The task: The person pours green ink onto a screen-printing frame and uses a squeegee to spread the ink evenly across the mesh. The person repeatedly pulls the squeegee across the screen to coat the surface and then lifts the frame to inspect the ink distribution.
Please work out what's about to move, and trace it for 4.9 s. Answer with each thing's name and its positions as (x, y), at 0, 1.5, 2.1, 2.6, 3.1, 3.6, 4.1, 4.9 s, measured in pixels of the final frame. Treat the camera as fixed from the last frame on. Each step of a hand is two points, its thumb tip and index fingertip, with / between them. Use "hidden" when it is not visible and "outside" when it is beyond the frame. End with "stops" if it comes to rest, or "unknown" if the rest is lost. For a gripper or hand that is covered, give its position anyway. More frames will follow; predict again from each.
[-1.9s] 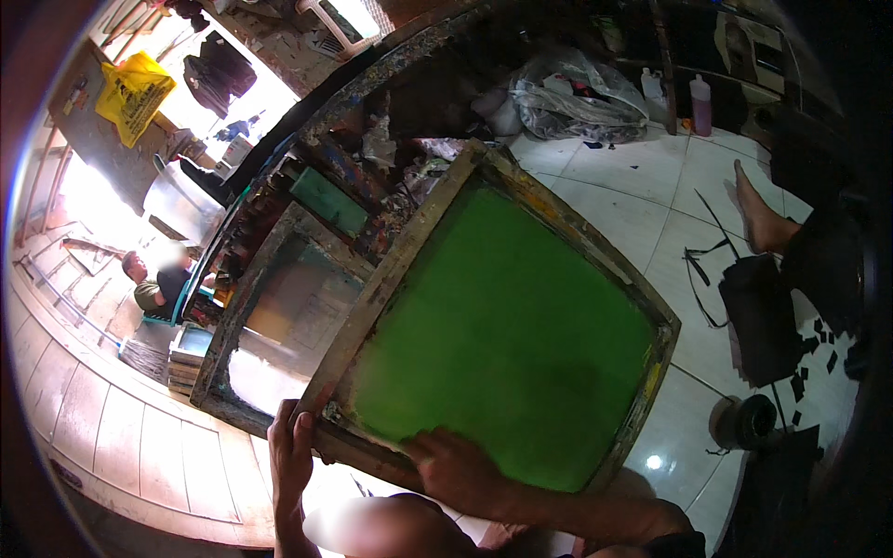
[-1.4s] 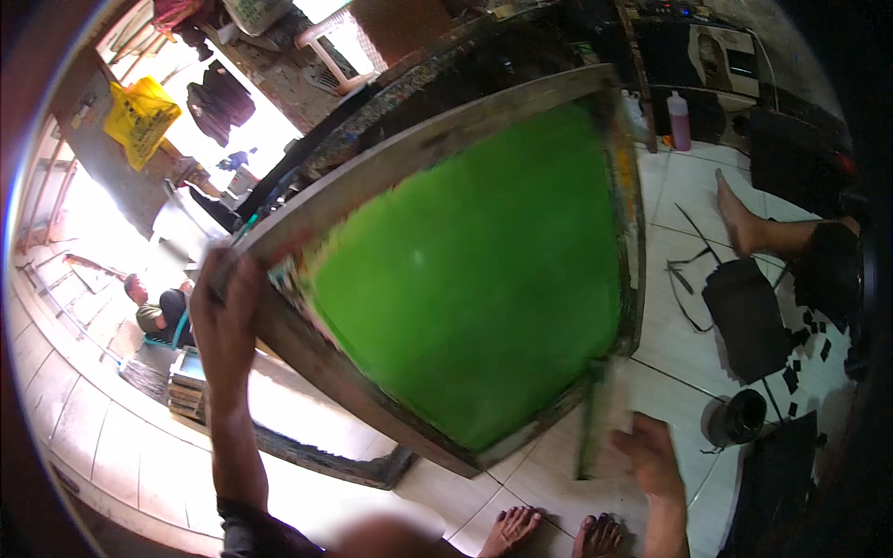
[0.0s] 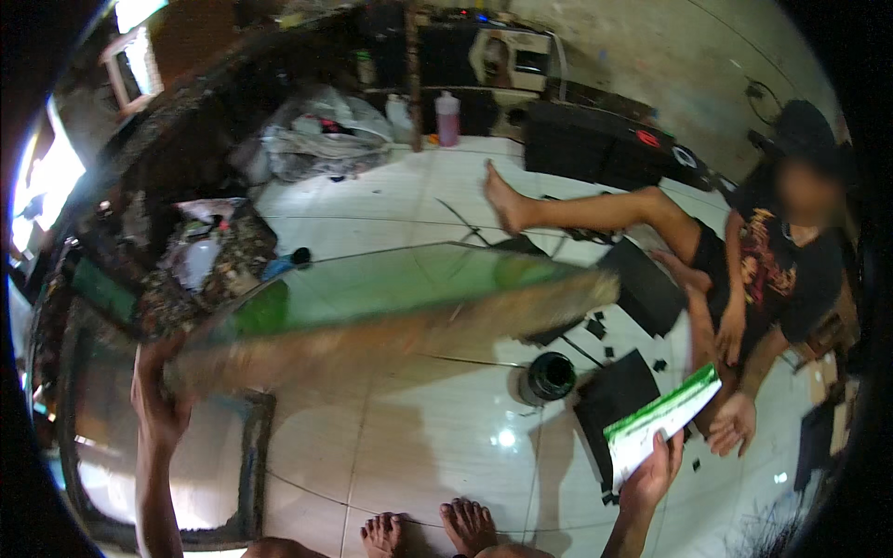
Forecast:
wooden screen frame with green mesh: (398, 310) (403, 377) stops
white squeegee with green-inked edge: (660, 421) (329, 399) (230, 259) stops
left hand: (193, 381)/(164, 341) (338, 451)/(349, 450) (241, 275)/(245, 277) (259, 292)/(260, 295) (291, 329)/(284, 315) (317, 278)/(314, 274) (298, 254)/(296, 252) (250, 174)/(251, 175)
right hand: (661, 428)/(666, 403) (347, 394)/(351, 392) (371, 382)/(372, 379) (382, 373)/(382, 372) (397, 377)/(397, 377) (418, 381)/(417, 381) (427, 376)/(425, 377) (403, 355)/(401, 359)

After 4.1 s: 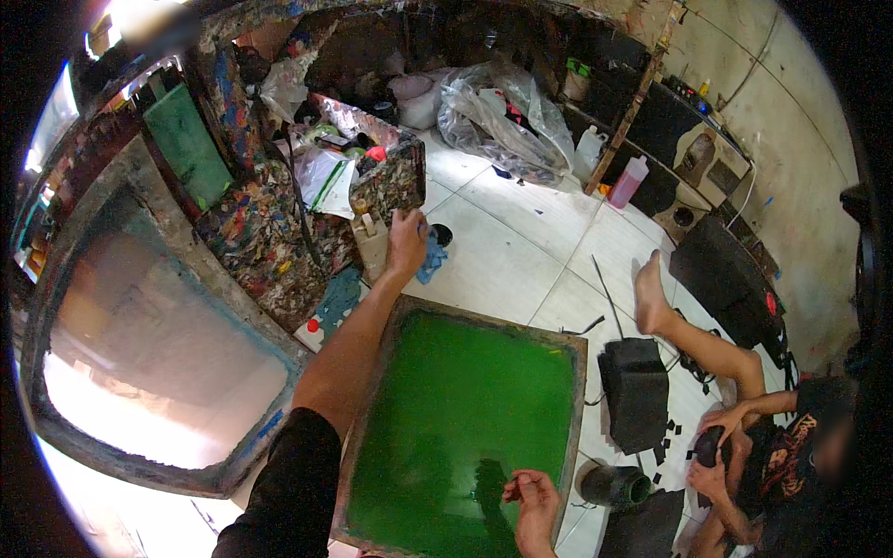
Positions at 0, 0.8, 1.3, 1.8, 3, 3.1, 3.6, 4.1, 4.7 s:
wooden screen frame with green mesh: (467, 430) (467, 430) (467, 430) (470, 433) (477, 445) (477, 445) (476, 445) (474, 440) (474, 436)
small blue rag: hidden (448, 117) (438, 396) (441, 307) (585, 444) (576, 481) outside outside (360, 525)
left hand: (419, 228)/(419, 225) (437, 97)/(434, 99) (395, 415)/(390, 393) (346, 430)/(349, 443) (352, 435)/(352, 453) (351, 434)/(351, 451) (350, 432)/(350, 444) (355, 432)/(357, 443) (336, 531)/(338, 514)
right hand: (521, 478)/(513, 472) (513, 446)/(502, 444) (453, 381)/(447, 371) (456, 319)/(443, 309) (583, 455)/(583, 451) (572, 491)/(572, 486) outside (381, 556)/(376, 548) (358, 520)/(354, 508)

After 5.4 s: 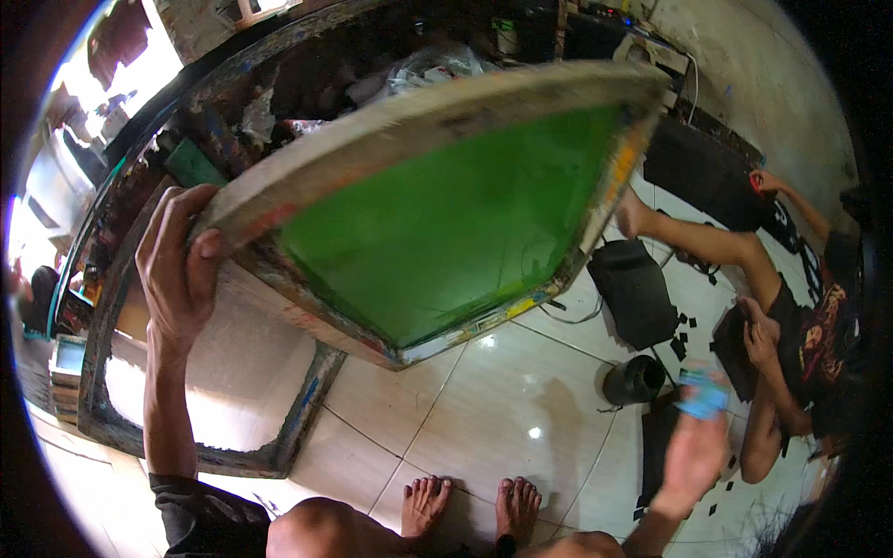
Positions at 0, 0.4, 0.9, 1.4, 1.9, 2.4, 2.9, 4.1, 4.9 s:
wooden screen frame with green mesh: (446, 223) (422, 198) (438, 132) (361, 233) (391, 245) (478, 199) (419, 198) (400, 202) (398, 209)
small blue rag: (702, 393) (538, 297) (606, 364) (571, 359) outside (618, 151) (599, 232) (475, 333) (513, 356)
left hand: (221, 233)/(207, 191) (290, 285)/(225, 261) (222, 142)/(204, 83) (510, 145)/(527, 135) (552, 211)/(550, 194) (565, 327)/(569, 300) (254, 178)/(250, 153) (256, 164)/(254, 148) (256, 164)/(250, 150)
right hand: (717, 415)/(718, 386) (542, 299)/(546, 290) (609, 360)/(613, 352) (576, 361)/(583, 348) (662, 70)/(677, 47) (432, 11)/(435, 7) (586, 220)/(594, 213) (479, 334)/(477, 337) (407, 378)/(403, 368)

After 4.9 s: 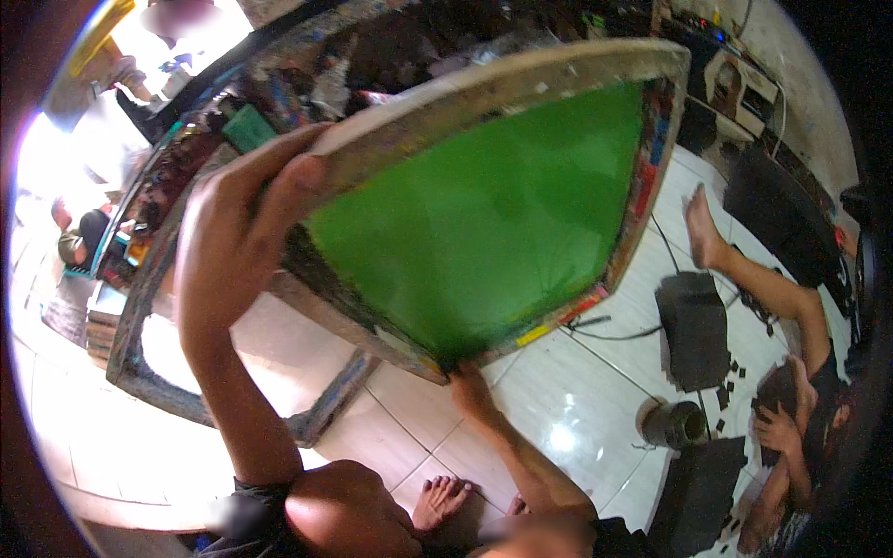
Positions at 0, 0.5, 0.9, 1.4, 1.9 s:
wooden screen frame with green mesh: (481, 223) (405, 266) (380, 377) (372, 362) (579, 326)
small blue rag: (564, 373) (594, 404) outside (332, 183) (330, 265)
left hand: (318, 154)/(314, 132) (373, 219)/(347, 179) (504, 389)/(436, 257) (493, 450)/(433, 283) outside/(736, 510)
right hand: (453, 374)/(452, 362) (583, 394)/(572, 370) (477, 15)/outside (424, 17)/outside (786, 250)/(771, 254)

